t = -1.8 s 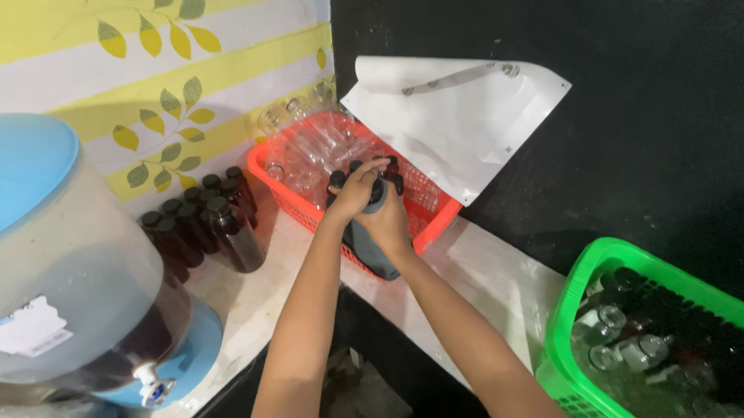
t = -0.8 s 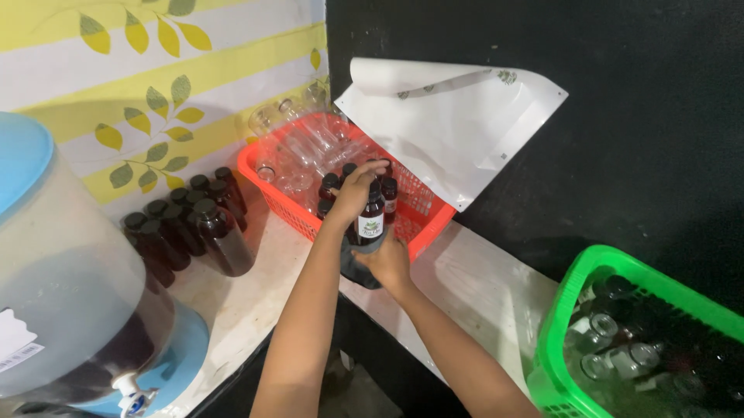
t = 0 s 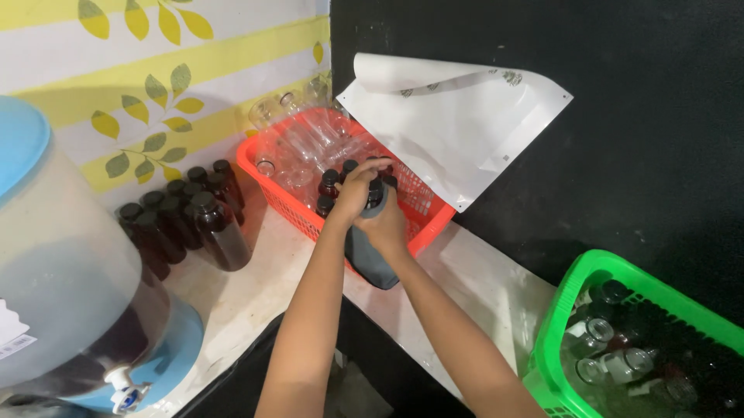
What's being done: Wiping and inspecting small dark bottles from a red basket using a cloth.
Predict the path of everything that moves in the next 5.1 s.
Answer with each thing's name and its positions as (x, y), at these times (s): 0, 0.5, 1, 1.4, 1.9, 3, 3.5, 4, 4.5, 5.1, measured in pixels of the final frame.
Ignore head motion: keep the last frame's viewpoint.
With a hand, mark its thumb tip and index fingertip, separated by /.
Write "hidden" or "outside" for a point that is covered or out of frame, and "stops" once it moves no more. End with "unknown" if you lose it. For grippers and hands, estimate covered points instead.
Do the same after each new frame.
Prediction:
small dark bottle with white label: (373, 202) (372, 213) (372, 217) (372, 224) (373, 227) (387, 188) (380, 213) (377, 220) (372, 206) (372, 206)
dark grey cloth: (370, 255) (363, 258) (365, 263) (408, 278) (421, 266) (414, 254) stops
left hand: (374, 172)/(392, 159) (374, 171)/(390, 160) (374, 175)/(394, 167) (369, 177)/(389, 175) (367, 179)/(389, 177) (329, 301)/(334, 288) (341, 351)/(345, 343) (337, 360)/(338, 344) (341, 349)/(340, 338) (276, 273)/(254, 264)
right hand: (343, 214)/(378, 190) (347, 236)/(377, 217) (358, 253)/(383, 229) (401, 281)/(391, 234) (410, 242)/(400, 212) (379, 182)/(401, 160) (375, 213)/(385, 190) (375, 217)/(375, 205) (394, 200)/(380, 187) (396, 235)/(401, 236)

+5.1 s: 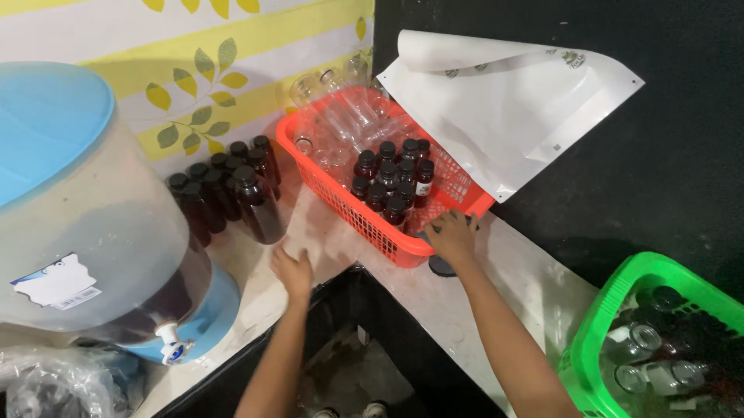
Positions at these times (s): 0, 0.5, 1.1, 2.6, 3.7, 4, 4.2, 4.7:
dark grey cloth: (442, 255) (442, 255) (442, 255) (442, 255) (430, 228) (408, 249) (400, 250) (383, 248)
small dark bottle with black cap: (265, 174) (265, 174) (265, 174) (327, 159) (386, 208) (386, 197) stops
left hand: (304, 252)/(284, 242) (303, 189)/(282, 171) (287, 143)/(256, 136) (332, 130)/(328, 110) (401, 183)/(394, 168) (400, 191)/(399, 174) (398, 189)/(399, 172) (411, 188)/(405, 175)
right hand: (425, 223)/(430, 224) (422, 225)/(427, 226) (424, 222)/(427, 235) (425, 203)/(429, 208) (441, 172)/(439, 185) (407, 195)/(398, 181) (399, 211)/(407, 168) (377, 207)/(394, 171)

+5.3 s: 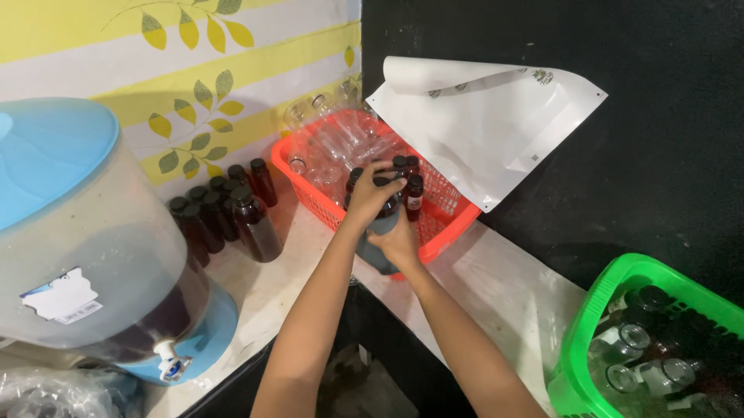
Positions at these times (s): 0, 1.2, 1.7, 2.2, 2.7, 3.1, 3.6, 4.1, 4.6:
left hand: (408, 182)/(393, 164) (408, 189)/(407, 185) (408, 186)/(404, 184) (407, 194)/(409, 194) (414, 181)/(404, 178) (411, 192)/(411, 186) (391, 201)/(399, 199) (404, 188)/(399, 183) (392, 200)/(397, 195)
right hand: (366, 233)/(390, 206) (365, 236)/(389, 211) (365, 237)/(393, 214) (369, 232)/(399, 208) (370, 239)/(400, 220) (373, 219)/(398, 193) (365, 227)/(392, 201) (363, 235)/(385, 203) (363, 220)/(383, 186)

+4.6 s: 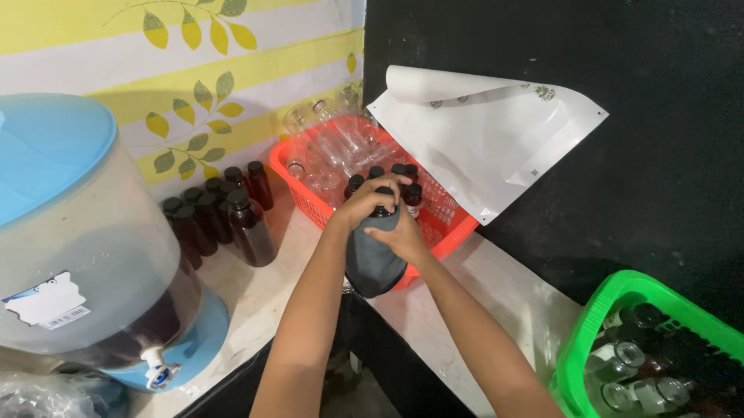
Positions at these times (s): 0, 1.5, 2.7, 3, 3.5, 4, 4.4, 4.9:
left hand: (394, 209)/(399, 204) (404, 202)/(401, 186) (406, 202)/(410, 196) (415, 189)/(409, 177) (404, 204)/(402, 202) (406, 209)/(404, 204) (402, 185)/(407, 195) (408, 201)/(410, 201)
right hand: (363, 228)/(384, 193) (363, 245)/(386, 218) (370, 231)/(394, 193) (367, 244)/(391, 214) (371, 236)/(390, 202) (369, 234)/(391, 200) (370, 247)/(389, 215) (370, 225)/(389, 192)

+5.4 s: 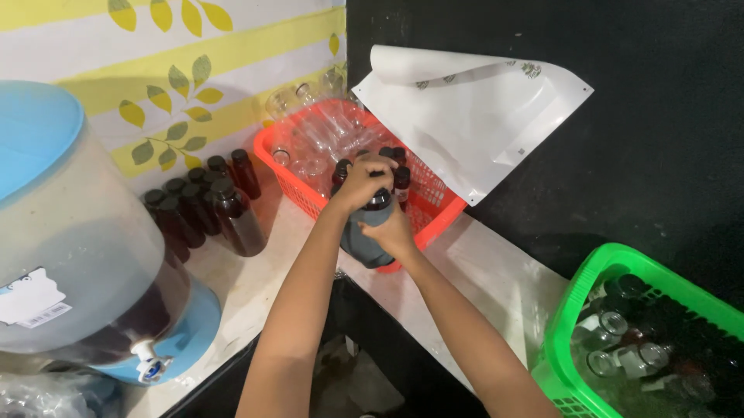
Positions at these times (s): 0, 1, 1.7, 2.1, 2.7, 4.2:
right hand: (355, 225)/(383, 194) (351, 209)/(377, 180) (360, 237)/(381, 212) (358, 210)/(378, 180) (358, 237)/(384, 215) (354, 207)/(381, 172)

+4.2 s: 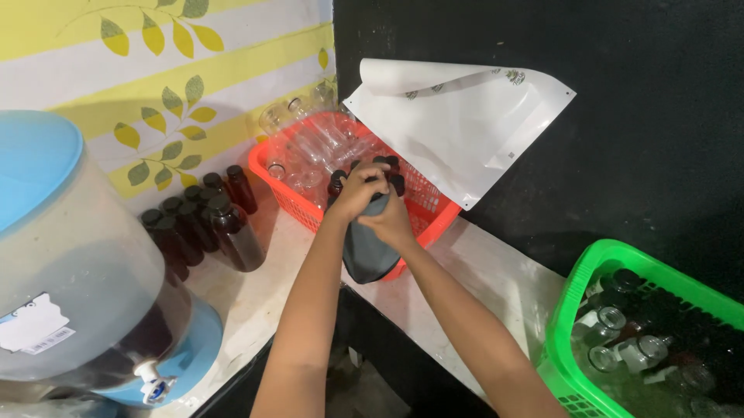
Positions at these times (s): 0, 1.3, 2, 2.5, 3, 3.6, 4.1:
left hand: (388, 189)/(388, 188) (391, 189)/(390, 187) (387, 188)/(387, 190) (394, 189)/(391, 192) (392, 187)/(391, 189) (395, 176)/(395, 181) (392, 181)/(390, 188)
right hand: (350, 216)/(375, 180) (381, 196)/(381, 191) (371, 199)/(379, 197) (357, 204)/(379, 184) (361, 219)/(390, 194) (363, 247)/(393, 224) (359, 218)/(382, 191)

